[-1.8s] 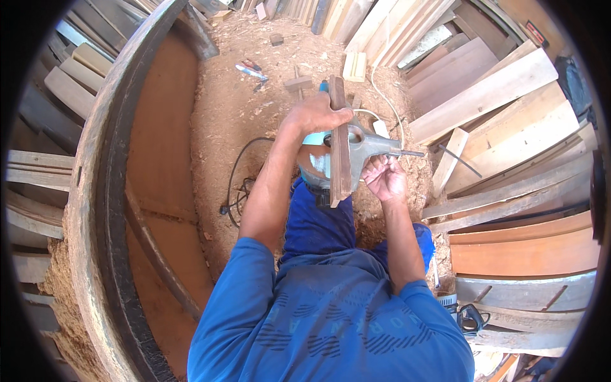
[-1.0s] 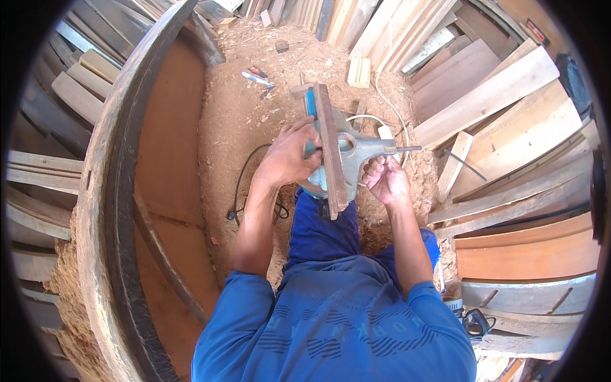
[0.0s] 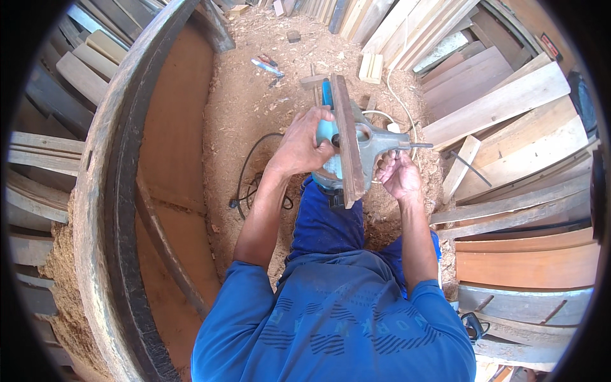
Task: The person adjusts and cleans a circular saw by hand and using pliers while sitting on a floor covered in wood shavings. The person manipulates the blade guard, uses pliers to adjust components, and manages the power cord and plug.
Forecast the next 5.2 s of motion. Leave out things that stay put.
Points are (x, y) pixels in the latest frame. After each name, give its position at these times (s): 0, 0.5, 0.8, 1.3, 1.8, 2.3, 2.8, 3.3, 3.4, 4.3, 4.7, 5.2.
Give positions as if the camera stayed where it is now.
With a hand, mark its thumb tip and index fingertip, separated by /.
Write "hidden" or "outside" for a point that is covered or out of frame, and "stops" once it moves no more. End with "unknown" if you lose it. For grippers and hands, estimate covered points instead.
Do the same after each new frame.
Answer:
blue and grey circular saw with wooden fence: (346, 148) (339, 146) (342, 146) (348, 143) (349, 143) (348, 143) (346, 143) (336, 144) (333, 144) (336, 148) (342, 146) (323, 155)
left hand: (323, 143)/(328, 117) (333, 116)/(325, 103) (349, 109)/(326, 107) (353, 107)/(333, 108) (355, 110)/(329, 104) (353, 109)/(332, 108) (347, 110)/(331, 108) (339, 114)/(330, 110) (334, 115)/(327, 111) (315, 148)/(323, 125) (319, 139)/(328, 121) (311, 116)/(309, 115)
right hand: (402, 146)/(394, 153) (391, 151)/(385, 144) (390, 152)/(385, 148) (404, 152)/(422, 143) (397, 143)/(412, 133) (398, 145)/(413, 135) (397, 148)/(395, 145) (400, 152)/(391, 157) (398, 156)/(388, 162) (398, 156)/(390, 164) (402, 154)/(395, 163) (390, 172)/(383, 184)

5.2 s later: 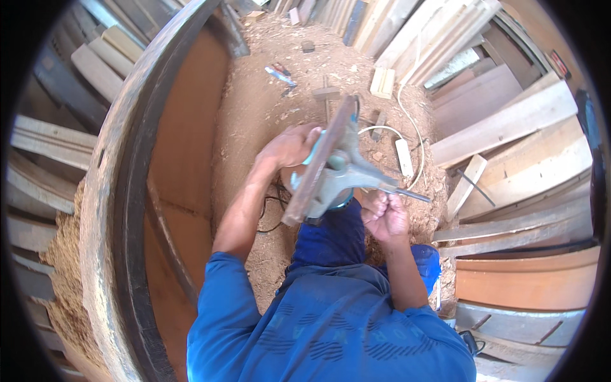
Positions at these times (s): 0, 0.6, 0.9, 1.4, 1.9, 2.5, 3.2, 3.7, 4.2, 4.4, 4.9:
blue and grey circular saw with wooden fence: (329, 169) (335, 170) (345, 173) (341, 173) (330, 162) (322, 151) (314, 141) (320, 134) (300, 145) (304, 133) (307, 138)
left hand: (320, 130)/(318, 127) (308, 131)/(307, 138) (307, 148)/(304, 155) (293, 144)/(293, 152) (290, 142)/(292, 149) (310, 127)/(310, 129) (295, 131)/(298, 131) (306, 124)/(304, 124) (282, 136)/(283, 136) (286, 132)/(288, 131) (284, 134)/(287, 139)
right hand: (394, 189)/(387, 200) (379, 192)/(371, 201) (357, 212)/(343, 228) (356, 212)/(341, 228) (355, 195)/(347, 209) (394, 200)/(394, 204) (412, 157)/(411, 151) (409, 152)/(410, 154) (376, 131)/(375, 137) (346, 139)/(339, 149) (333, 160)/(327, 174)

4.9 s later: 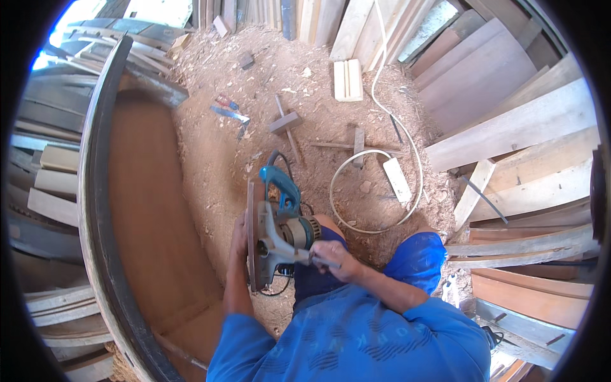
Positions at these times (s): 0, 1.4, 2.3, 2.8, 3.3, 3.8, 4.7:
blue and grey circular saw with wooden fence: (277, 232) (269, 215) (264, 212) (264, 212) (264, 212) (264, 212) (264, 198)
red-handled pliers: (227, 102) (227, 102) (226, 104) (218, 114) (244, 160) (348, 223) (314, 238)
left hand: (254, 214)/(260, 213) (252, 204)/(252, 209) (226, 113)/(218, 106) (227, 117)/(223, 122) (246, 171)/(243, 169) (322, 213)/(308, 193) (253, 193)/(241, 183)
right hand: (314, 249)/(312, 263) (335, 180)/(338, 184) (312, 147)/(318, 144) (315, 147)/(319, 142) (308, 162)/(307, 136) (358, 229)/(358, 225) (317, 250)/(314, 242)

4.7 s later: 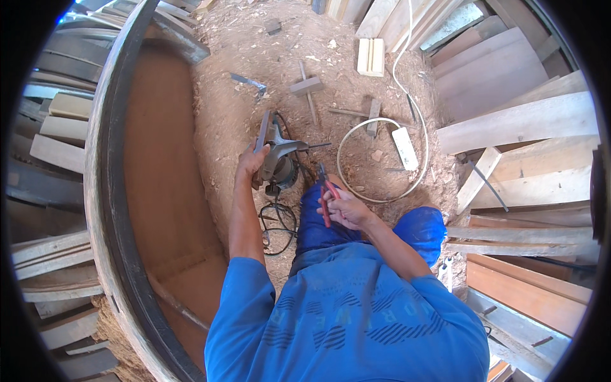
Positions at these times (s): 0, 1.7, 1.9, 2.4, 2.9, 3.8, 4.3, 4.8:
red-handled pliers: (327, 191) (310, 173) (311, 173) (396, 189) (425, 186) stops
left hand: (267, 148)/(255, 139) (268, 148)/(250, 135) (269, 146)/(250, 135) (270, 148)/(249, 139) (282, 162)/(250, 151) (265, 155)/(251, 149) (265, 147)/(270, 153) (263, 155)/(268, 157)
right hand: (327, 206)/(324, 198) (310, 187)/(306, 181) (311, 186)/(308, 181) (391, 198)/(390, 199) (338, 171)/(343, 156) (329, 166)/(327, 156) (332, 152)/(334, 145) (298, 164)/(295, 171)

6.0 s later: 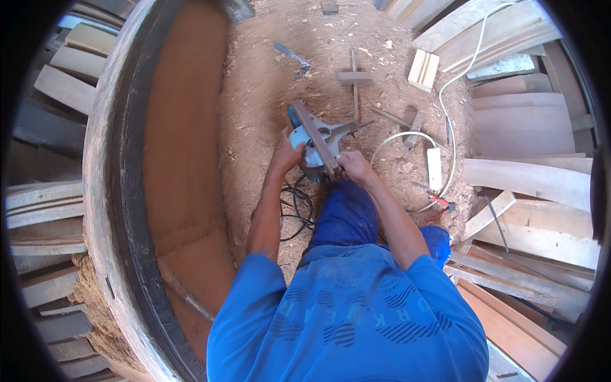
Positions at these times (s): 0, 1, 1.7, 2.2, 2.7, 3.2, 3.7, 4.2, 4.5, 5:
blue and grey circular saw with wooden fence: (315, 141) (316, 156) (317, 149) (320, 164) (317, 170) (311, 169) (323, 196) (320, 210) (319, 209) (312, 213)
left hand: (301, 142)/(287, 126) (304, 139)/(311, 123) (310, 143)/(302, 121) (312, 158)/(302, 132) (311, 172)/(305, 143) (307, 182)/(297, 156) (298, 220)/(321, 200) (302, 232)/(320, 221) (300, 235)/(315, 219) (269, 219)/(278, 213)
right hand: (337, 154)/(336, 165) (404, 216)/(402, 219) (410, 228)/(411, 228) (403, 255)/(403, 256) (378, 237)/(377, 238) (419, 146)/(421, 140) (378, 145)/(377, 142) (344, 205)/(344, 209) (349, 205)/(343, 208) (351, 202)/(339, 205)

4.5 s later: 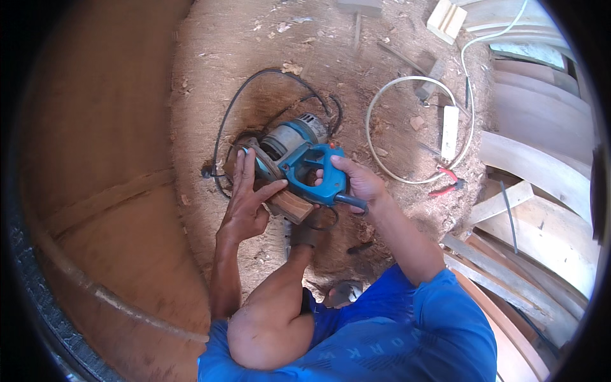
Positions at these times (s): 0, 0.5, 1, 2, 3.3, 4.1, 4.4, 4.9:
blue and grey circular saw with wooden fence: (291, 162) (283, 168) (286, 166) (291, 52) (279, 69) stops
black power cord with plug: (239, 97) (239, 97) (239, 97) (271, 141) (322, 174) (310, 191) (312, 202) (377, 184)
left hand: (263, 198)/(284, 177) (226, 172)/(239, 166) (221, 160)/(228, 148) (245, 117)/(229, 99) (303, 190)/(313, 177) (287, 276)/(303, 241) outside/(300, 340) (412, 354)/(448, 318)
right hand: (337, 160)/(326, 165) (340, 156)/(321, 160) (347, 172)/(340, 179) (358, 64)/(351, 62) (366, 160)/(363, 141) (347, 175)/(340, 175) (348, 168)/(343, 163) (345, 155)/(348, 147)

